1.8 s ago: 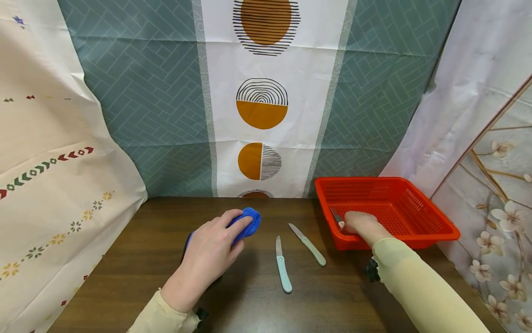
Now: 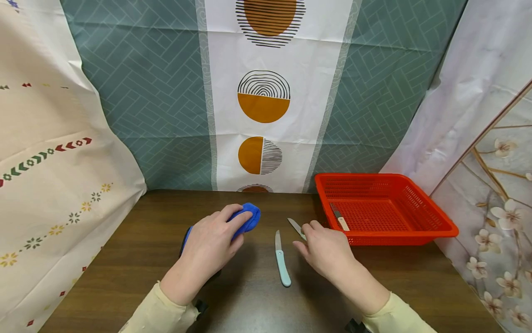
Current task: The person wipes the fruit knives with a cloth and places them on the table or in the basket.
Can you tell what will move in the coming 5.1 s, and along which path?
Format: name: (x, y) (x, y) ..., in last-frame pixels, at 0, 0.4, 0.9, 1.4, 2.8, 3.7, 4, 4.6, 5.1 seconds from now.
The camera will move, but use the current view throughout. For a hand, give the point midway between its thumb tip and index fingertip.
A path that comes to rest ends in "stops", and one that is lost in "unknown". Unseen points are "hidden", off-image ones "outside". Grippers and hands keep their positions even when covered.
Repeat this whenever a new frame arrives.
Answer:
blue cloth: (244, 220) (246, 221) (249, 222) (252, 225) (251, 222) (249, 216) (249, 214) (258, 219) (267, 226)
fruit knife with light blue handle: (281, 258) (281, 258) (282, 257) (282, 256) (288, 244) (287, 229) (288, 227) (286, 231) (286, 235)
left hand: (245, 224) (247, 226) (250, 228) (252, 231) (251, 229) (248, 223) (249, 220) (257, 228) (268, 236)
right hand: (299, 242) (284, 262) (279, 269) (285, 268) (295, 253) (294, 239) (295, 238) (291, 240) (287, 241)

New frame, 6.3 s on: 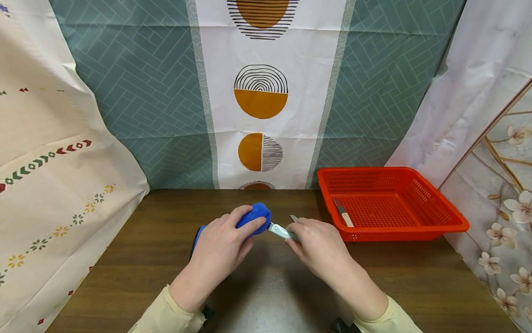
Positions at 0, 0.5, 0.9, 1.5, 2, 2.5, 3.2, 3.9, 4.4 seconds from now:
blue cloth: (254, 220) (243, 215) (239, 211) (263, 224) (261, 223) (251, 216) (235, 208) (265, 223) (264, 224)
left hand: (256, 230) (245, 223) (243, 220) (264, 235) (262, 234) (252, 227) (237, 216) (264, 236) (265, 236)

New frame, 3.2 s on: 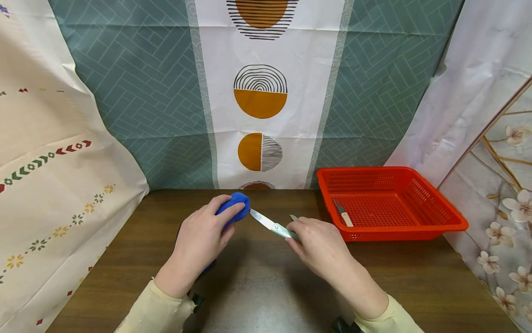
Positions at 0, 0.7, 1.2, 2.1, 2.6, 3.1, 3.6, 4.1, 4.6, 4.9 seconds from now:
blue cloth: (234, 208) (265, 223) (264, 224) (247, 215) (236, 211) (231, 208) stops
fruit knife with light blue handle: (279, 229) (283, 233) (282, 232) (278, 231) (278, 232) (280, 226) (283, 223) (284, 221) (287, 218) (288, 217)
left hand: (237, 216) (264, 235) (264, 236) (248, 224) (238, 219) (233, 214) stops
right hand: (286, 239) (285, 240) (284, 240) (284, 241) (285, 241) (288, 236) (288, 230) (291, 229) (295, 229) (296, 227)

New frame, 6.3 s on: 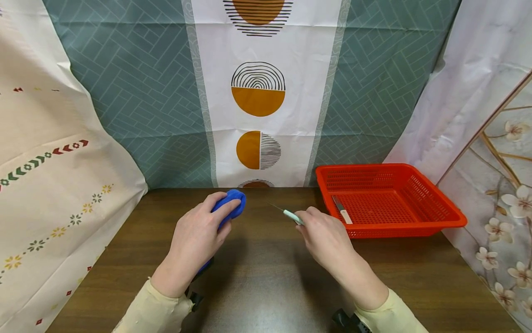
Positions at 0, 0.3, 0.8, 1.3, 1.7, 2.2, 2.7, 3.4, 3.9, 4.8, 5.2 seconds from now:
blue cloth: (230, 205) (230, 206) (229, 205) (231, 205) (233, 205) (248, 211) (259, 219) (256, 218) (247, 212) (234, 205) (253, 214)
fruit knife with light blue handle: (290, 215) (289, 215) (290, 218) (291, 216) (286, 215) (281, 222) stops
left hand: (232, 212) (232, 212) (232, 212) (233, 212) (235, 212) (248, 219) (258, 229) (255, 227) (248, 222) (237, 214) (252, 224)
right hand: (296, 226) (293, 224) (295, 222) (295, 221) (290, 224) (284, 229) (279, 234) stops

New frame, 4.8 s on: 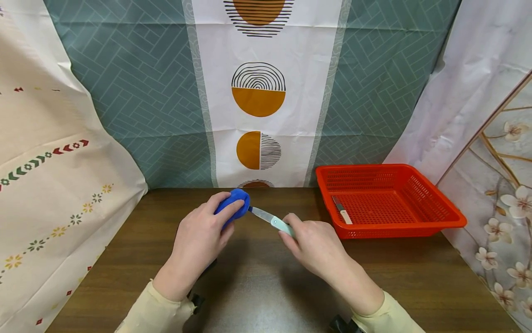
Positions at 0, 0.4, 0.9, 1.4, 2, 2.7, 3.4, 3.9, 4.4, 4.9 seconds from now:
blue cloth: (234, 205) (254, 215) (262, 221) (257, 218) (245, 211) (237, 206) (260, 219) (260, 220) (253, 215) (244, 210)
left hand: (237, 214) (252, 225) (261, 232) (256, 228) (245, 221) (239, 215) (259, 230) (259, 230) (252, 225) (245, 219)

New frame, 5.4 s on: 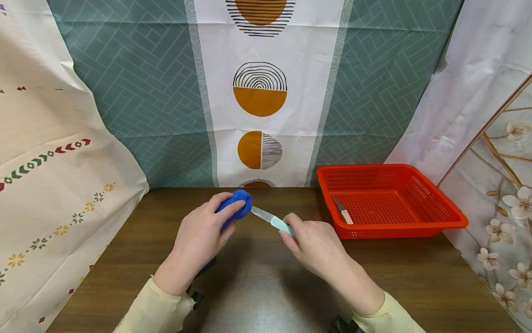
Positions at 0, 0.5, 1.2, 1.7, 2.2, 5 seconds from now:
fruit knife with light blue handle: (278, 223) (278, 221) (299, 209) (322, 199) (350, 194) (367, 211)
right hand: (282, 231) (283, 230) (302, 218) (327, 209) (354, 204) (371, 221)

